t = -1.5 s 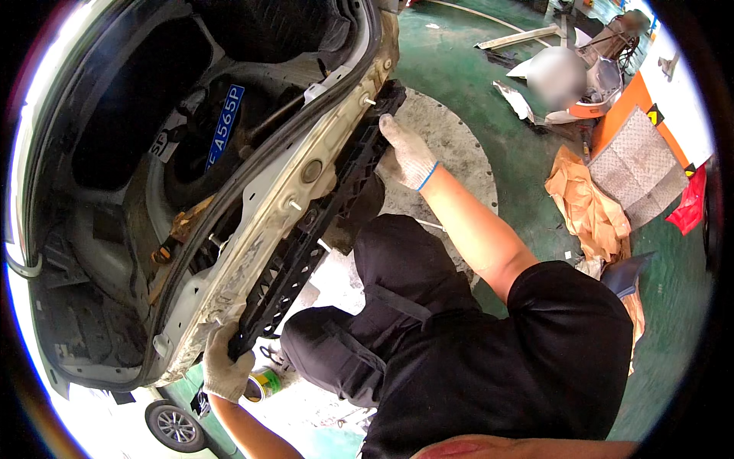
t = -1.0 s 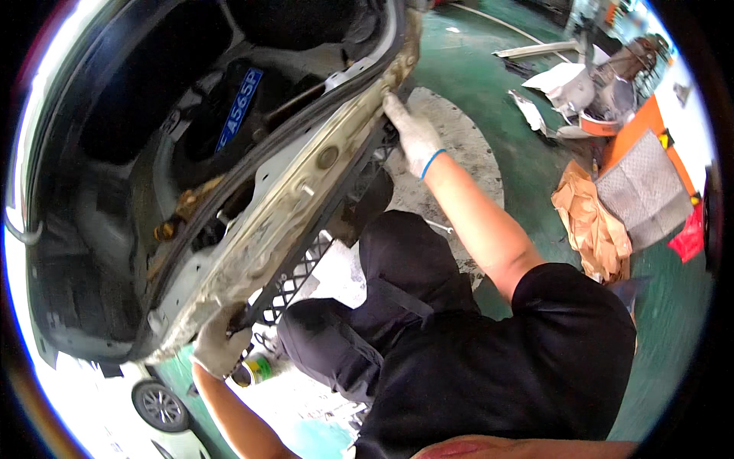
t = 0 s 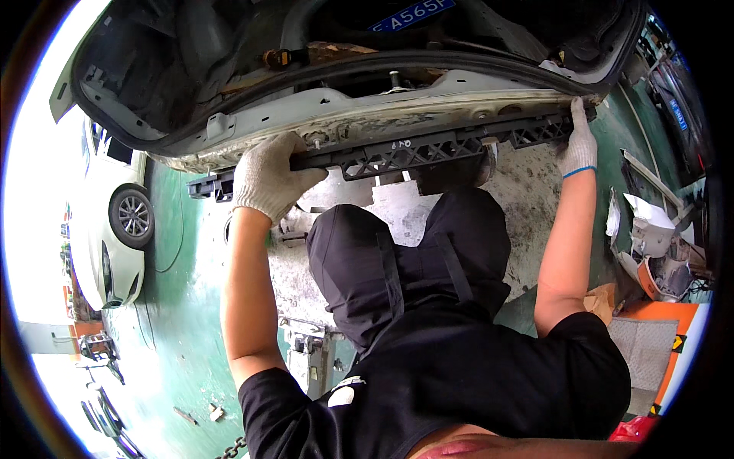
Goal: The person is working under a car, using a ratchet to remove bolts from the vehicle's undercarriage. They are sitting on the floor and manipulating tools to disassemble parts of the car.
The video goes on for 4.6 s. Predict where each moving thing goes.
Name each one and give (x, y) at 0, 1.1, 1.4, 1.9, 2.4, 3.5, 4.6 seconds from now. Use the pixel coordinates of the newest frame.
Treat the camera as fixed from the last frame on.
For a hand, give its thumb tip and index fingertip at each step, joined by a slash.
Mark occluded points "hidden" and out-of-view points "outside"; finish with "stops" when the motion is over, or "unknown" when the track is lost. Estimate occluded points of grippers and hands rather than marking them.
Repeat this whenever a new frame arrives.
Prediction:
black plastic lattice bumper bracket: (384, 155) (377, 152) (377, 144) (375, 146) (357, 138) (382, 134) (371, 128)
left hand: (319, 174)/(299, 155) (205, 200)/(227, 177) (204, 181)/(220, 158) (208, 187)/(227, 158) (218, 176)/(233, 155) (217, 175)/(231, 153) (225, 158)/(239, 147)

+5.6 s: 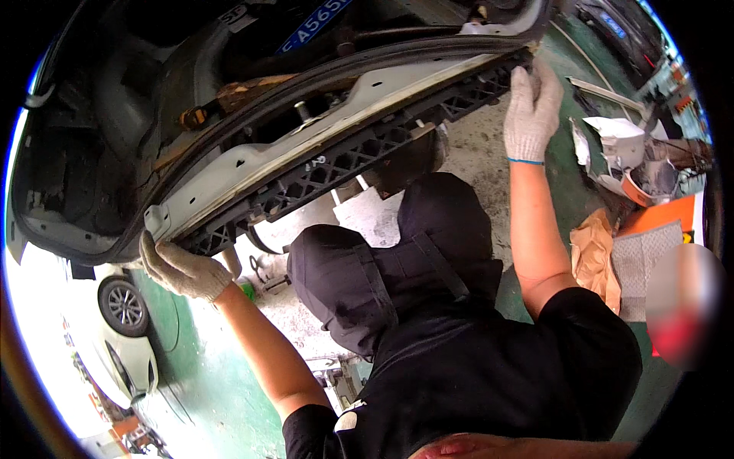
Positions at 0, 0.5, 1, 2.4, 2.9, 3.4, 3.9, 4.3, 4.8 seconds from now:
black plastic lattice bumper bracket: (300, 180) (290, 195) (286, 196) (309, 189) (377, 133) (233, 208) stops
left hand: (160, 246)/(145, 234) (195, 261)/(145, 238) (148, 267)/(154, 240) (260, 231)/(202, 195) (275, 243)/(200, 183) (425, 133)/(397, 72) (429, 126)/(379, 82) (439, 106)/(398, 84) (485, 109)/(442, 51)
right hand: (516, 70)/(538, 60) (498, 53)/(497, 31) (517, 61)/(512, 38) (382, 169)/(366, 96) (451, 200)/(442, 169) (493, 196)/(501, 198) (486, 205)/(494, 206) (485, 205)/(492, 203) (507, 171)/(481, 134)

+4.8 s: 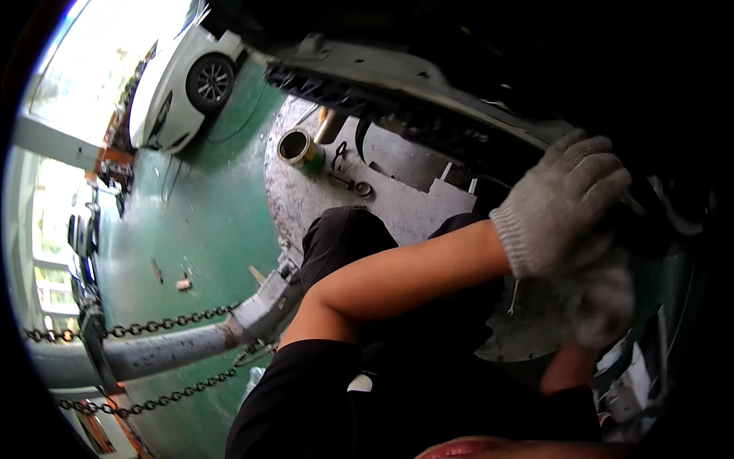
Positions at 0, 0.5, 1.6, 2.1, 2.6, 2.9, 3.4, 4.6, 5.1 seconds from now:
left hand: (605, 247)/(625, 175) (284, 291)/(296, 292) (289, 215)/(295, 219) (283, 151)/(284, 147) (307, 153)/(310, 155) (308, 154)/(312, 156) (320, 161)/(322, 164) (290, 155)/(291, 154) (278, 139)/(282, 137)
right hand: (566, 302)/(581, 258) (596, 194)/(594, 142) (615, 209)/(623, 171) (656, 243)/(668, 203) (657, 262)/(670, 225) (647, 258)/(661, 217) (632, 250)/(645, 211) (665, 268)/(677, 228) (662, 268)/(676, 228)

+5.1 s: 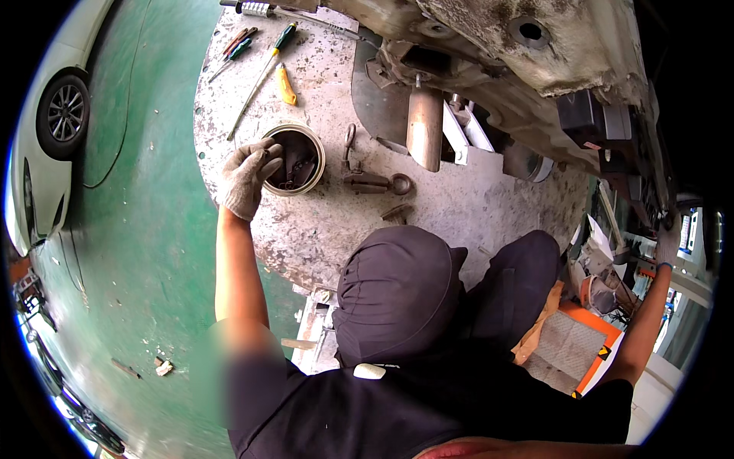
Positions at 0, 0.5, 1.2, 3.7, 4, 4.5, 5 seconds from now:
left hand: (261, 151)/(262, 142) (300, 161)/(296, 158) (296, 161)/(290, 163) (276, 153)/(281, 145) (273, 175)/(273, 188) (532, 320)/(510, 324) (554, 296)/(544, 305)
right hand: (665, 222)/(671, 202) (664, 219)/(671, 200) (661, 217)/(671, 201) (653, 213)/(666, 198) (593, 246)/(596, 242) (488, 255)/(488, 252) (489, 261)/(487, 261)

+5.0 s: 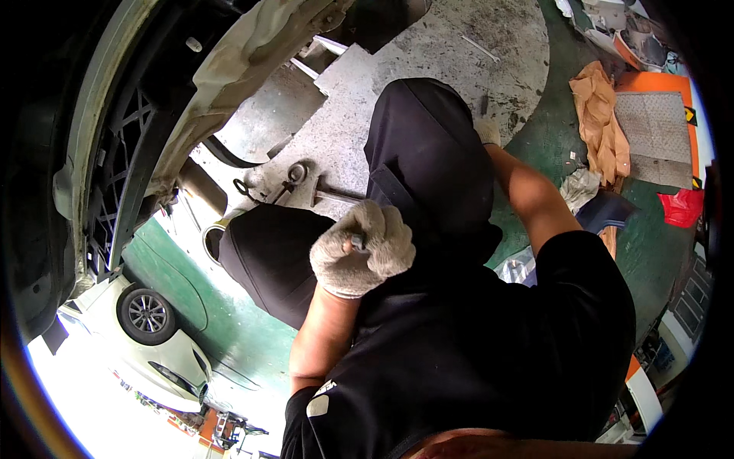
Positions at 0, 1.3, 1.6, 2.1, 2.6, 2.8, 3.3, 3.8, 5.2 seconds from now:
socket wrench with black grips: (484, 110) (273, 259) (382, 246) (357, 297) (247, 374) (239, 370) (236, 369) (233, 385) (263, 356)
small metal nut: (357, 242) (254, 172) (255, 122) (214, 43) hidden hidden hidden hidden hidden
left hand: (342, 245)/(369, 247) (246, 184)/(250, 162) (236, 144)/(254, 99) (209, 62)/(242, 36) (239, 51)/(283, 23) (250, 36)/(283, 14) (232, 35)/(265, 22) (232, 31)/(271, 11) (230, 47)/(278, 21)
right hand: (470, 126)/(471, 126) (407, 186)/(387, 165) (426, 178)/(405, 148) (391, 197)/(393, 139) (430, 214)/(410, 124) (445, 224)/(459, 158) (442, 230)/(452, 170) (446, 226)/(447, 187) (439, 210)/(458, 161)

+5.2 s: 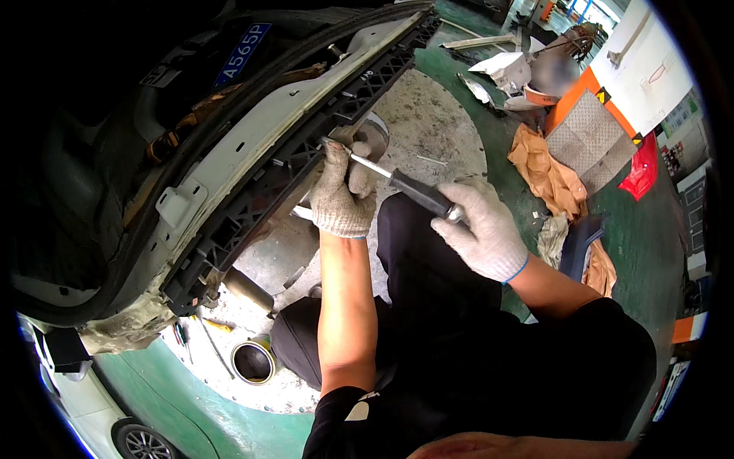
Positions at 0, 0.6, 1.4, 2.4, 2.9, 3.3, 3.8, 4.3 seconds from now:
socket wrench with black grips: (415, 190) (418, 186) (427, 172) (436, 165) (434, 150) (424, 156) (429, 149) (431, 153)
left hand: (327, 146)/(349, 137) (333, 139)/(358, 135) (342, 126)/(362, 124) (357, 118)/(375, 119) (365, 111)/(387, 115) (351, 111)/(385, 121) (358, 111)/(384, 119) (355, 115)/(371, 111)
right hand: (446, 213)/(444, 191) (451, 206)/(428, 194) (455, 180)/(437, 167) (443, 179)/(440, 155) (446, 161)/(429, 154) (451, 158)/(426, 159) (448, 160)/(429, 142) (441, 170)/(427, 143)

